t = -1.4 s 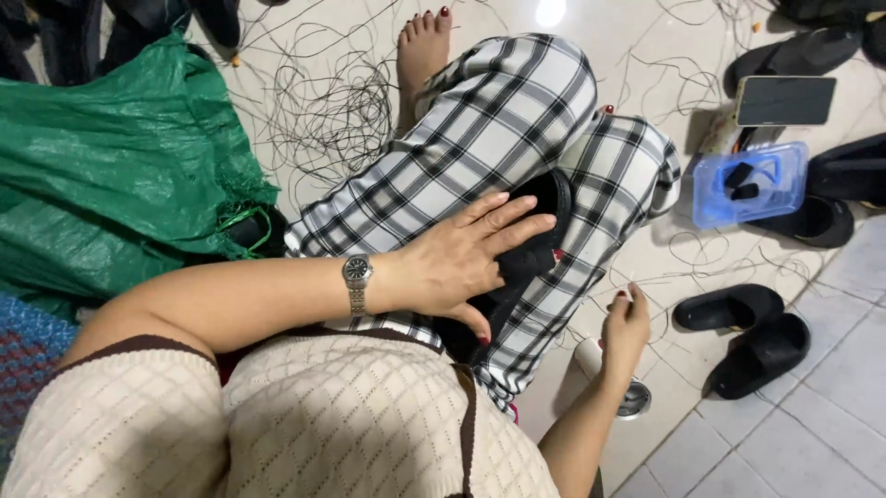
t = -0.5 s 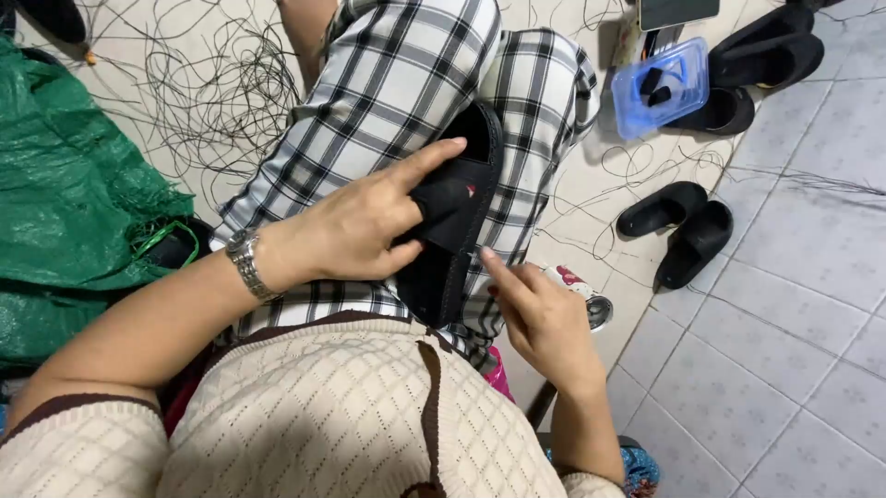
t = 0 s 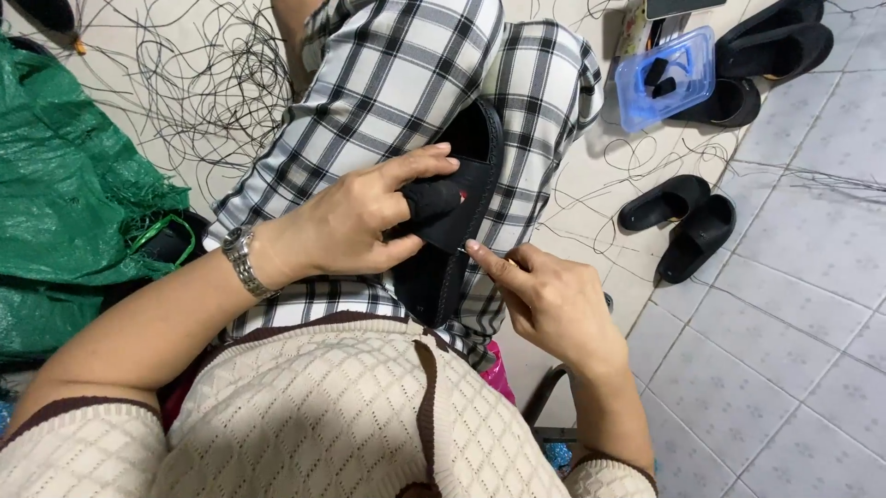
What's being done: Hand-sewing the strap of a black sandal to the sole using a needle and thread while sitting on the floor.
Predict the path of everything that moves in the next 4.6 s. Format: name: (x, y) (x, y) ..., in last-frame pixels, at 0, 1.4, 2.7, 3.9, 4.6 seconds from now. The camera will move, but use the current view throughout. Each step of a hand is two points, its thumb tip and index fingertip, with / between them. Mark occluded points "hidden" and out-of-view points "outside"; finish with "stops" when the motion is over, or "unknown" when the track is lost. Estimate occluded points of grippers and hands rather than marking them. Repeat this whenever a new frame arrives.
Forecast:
sewing awl with wooden handle: (496, 263) (483, 256) (540, 293) hidden (498, 280)
black sewing thread: (561, 232) (561, 232) (481, 268) (538, 264) (480, 269)
left hand: (413, 233)/(423, 217) (439, 255)/(421, 220) (378, 264)/(376, 235) (210, 192)/(197, 186) (376, 282)/(330, 284)
right hand: (509, 278)/(470, 242) (485, 269)/(461, 239) (538, 304)/(531, 291) unknown

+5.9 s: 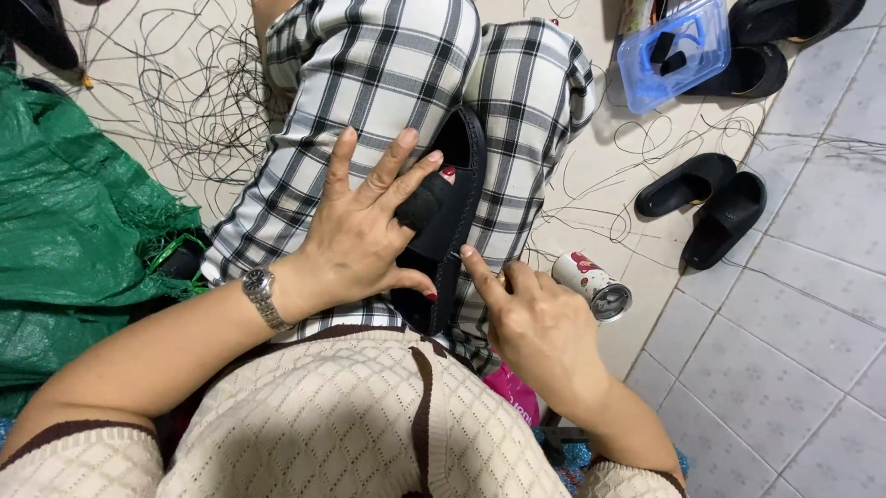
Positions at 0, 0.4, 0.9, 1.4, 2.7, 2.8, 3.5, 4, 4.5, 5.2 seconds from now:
black slide sandal: (443, 221) (446, 225) (441, 223) (448, 200) (441, 220) stops
sewing awl with wooden handle: (496, 275) (498, 277) (475, 264) (515, 236) (475, 284) (544, 306) (531, 255) (512, 258) (472, 295) (527, 287)
black sewing thread: (533, 249) (533, 249) (455, 265) (380, 280) (408, 277) (474, 284) (483, 253) (487, 234) (472, 273) (499, 250)
left hand: (439, 291)/(412, 228) (439, 295)/(450, 198) (439, 292)/(445, 192) (423, 316)/(397, 262) (391, 286)/(390, 283) (378, 283)/(382, 273) (351, 272)/(358, 248) (366, 271)/(377, 246) (338, 277)/(345, 254) (377, 283)/(333, 286)
right hand: (503, 293)/(472, 243) (501, 291)/(474, 249) (472, 278)/(453, 246) (513, 239)/(504, 223) (499, 298)/(496, 284) (541, 314)/(539, 298) (506, 267)/(512, 251) (488, 260)/(492, 234) (504, 300)/(485, 268) (510, 278)/(509, 241)

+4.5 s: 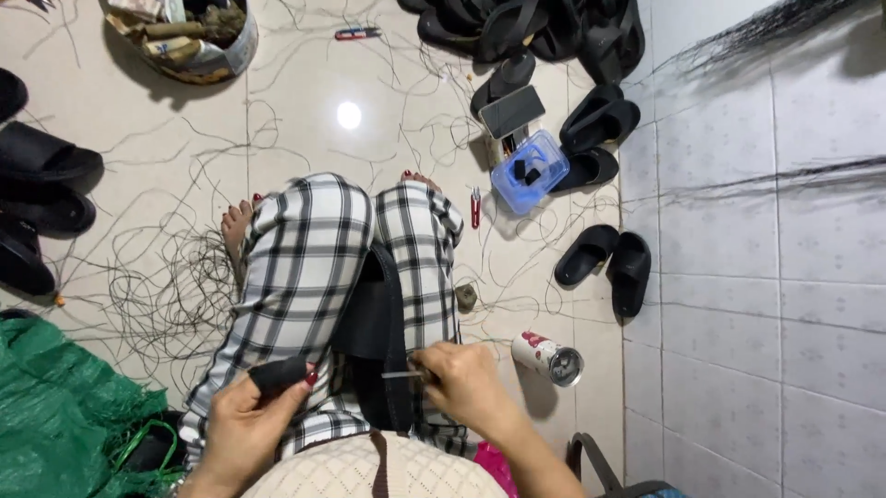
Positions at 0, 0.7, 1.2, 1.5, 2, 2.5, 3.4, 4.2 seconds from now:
black slide sandal: (371, 336) (371, 336) (371, 336) (371, 336) (371, 336) (374, 312) (368, 311) (359, 313)
sewing awl with wooden handle: (415, 373) (455, 352) (468, 310) (439, 311) (420, 331) (424, 330) (391, 329) (381, 332)
black sewing thread: (408, 354) (419, 329) (428, 312) (414, 308) (417, 315) hidden hidden (361, 344)
left hand: (299, 394)/(301, 372) (327, 386)/(291, 401) (340, 371)/(310, 372) (341, 414)/(302, 436) (345, 365)/(292, 341) (386, 363)/(345, 337) (374, 364)/(357, 300) (353, 356)/(346, 345)
right hand: (444, 370)/(419, 347) (442, 349)/(427, 319) (430, 317)/(433, 323) (406, 306)/(413, 314) (432, 340)/(395, 318) (437, 343)/(397, 314) (401, 339)/(384, 320) (403, 336)/(387, 329)

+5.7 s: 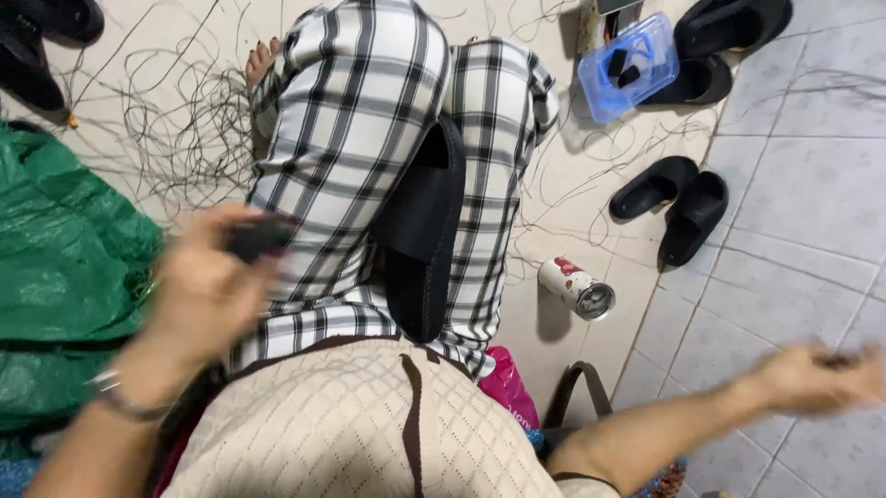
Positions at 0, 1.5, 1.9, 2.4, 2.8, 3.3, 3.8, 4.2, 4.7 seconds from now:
black slide sandal: (421, 228) (427, 227) (427, 229) (422, 229) (422, 220) (438, 218) (416, 218) stops
sewing awl with wooden handle: (833, 361) (487, 260) (490, 259) (476, 262) (453, 247) (502, 238) (449, 245) (433, 255) (563, 309)
black sewing thread: (505, 274) (490, 245) (490, 244) hidden hidden hidden hidden hidden (476, 266)
left hand: (264, 257)/(253, 236) (418, 288)/(378, 233) (423, 292)/(393, 227) (432, 291)/(383, 241) (435, 292)/(396, 225) (407, 334)/(384, 287) (342, 302)/(354, 285) (382, 269)/(381, 266) (371, 283)/(373, 271)
right hand: (812, 342)/(851, 336) (492, 275)/(466, 242) (503, 277)/(465, 238) (481, 286)/(451, 241) (462, 254)/(455, 238) (491, 243)/(481, 237) (462, 255)/(451, 245) (460, 269)/(457, 266) (542, 317)/(529, 270)

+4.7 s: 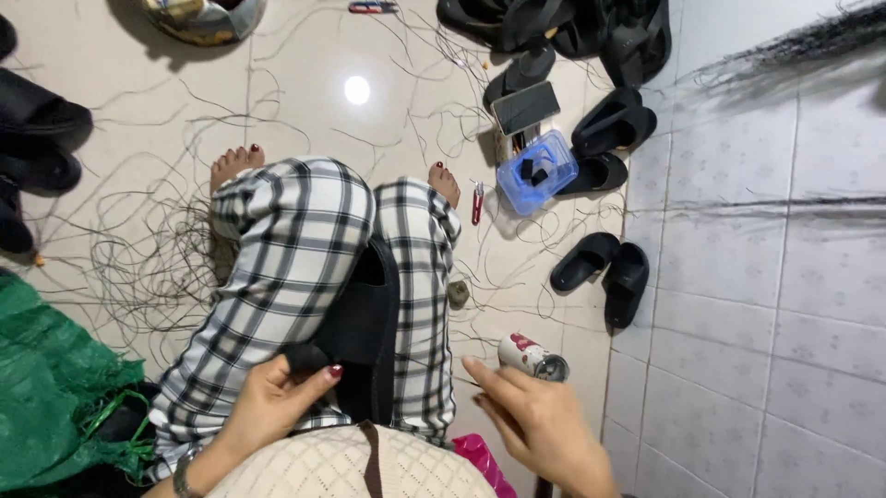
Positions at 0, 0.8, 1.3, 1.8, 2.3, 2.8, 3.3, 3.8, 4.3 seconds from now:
black slide sandal: (361, 328) (361, 328) (361, 328) (361, 328) (361, 328) (361, 328) (381, 315) (386, 312) (379, 311)
sewing awl with wooden handle: (496, 391) (493, 376) (591, 349) (475, 356) (450, 346) (433, 340) (439, 340) (420, 335) (401, 328)
black sewing thread: (422, 360) (435, 366) (474, 323) (429, 330) (423, 331) (422, 327) hidden hidden hidden
left hand: (331, 385)/(332, 373) (330, 380)/(334, 354) (113, 320)/(97, 323) (324, 385)/(308, 377) (330, 385)/(295, 395) (182, 312)/(149, 325) (386, 371)/(386, 283) (397, 359)/(373, 301) (320, 380)/(300, 386)
right hand: (480, 401)/(464, 359) (466, 382)/(459, 382) (584, 327)/(583, 327) (464, 348)/(462, 334) (414, 332)/(418, 339) (436, 350)/(415, 318) (442, 353)/(410, 319) (427, 347)/(413, 320) (423, 343)/(406, 330)

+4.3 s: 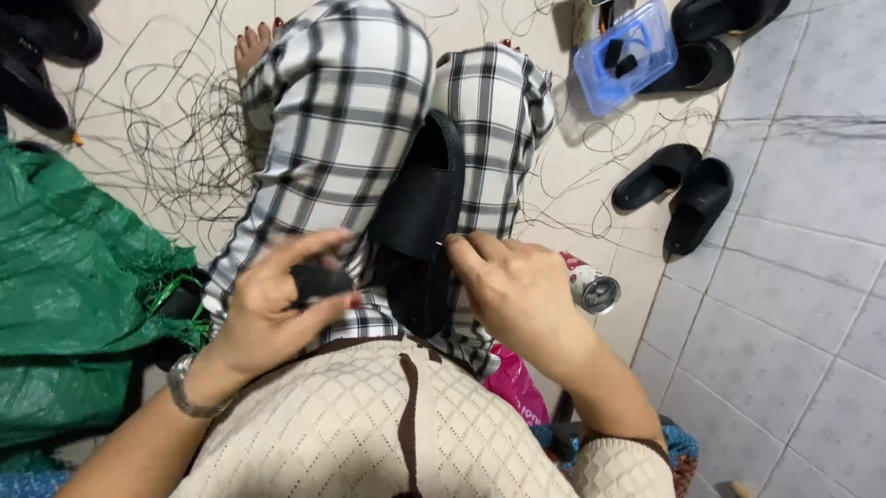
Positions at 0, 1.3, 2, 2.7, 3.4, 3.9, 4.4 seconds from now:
sewing awl with wooden handle: (447, 245) (517, 315) (472, 280) (562, 270) (486, 255) (497, 258) (491, 261)
black sewing thread: hidden (470, 272) (465, 263) (497, 239) (461, 245) (494, 242) hidden
left hand: (358, 293)/(337, 297) (353, 275)/(350, 248) (355, 275)/(350, 246) (366, 291)/(338, 290) (354, 329)/(336, 345) (400, 285)/(372, 186) (433, 288)/(406, 214)
right hand: (472, 263)/(453, 247) (493, 316)/(494, 314) (496, 265)/(475, 240) (558, 280)/(559, 227) (455, 253)/(459, 255) (493, 268)/(467, 236) (502, 278)/(463, 233)

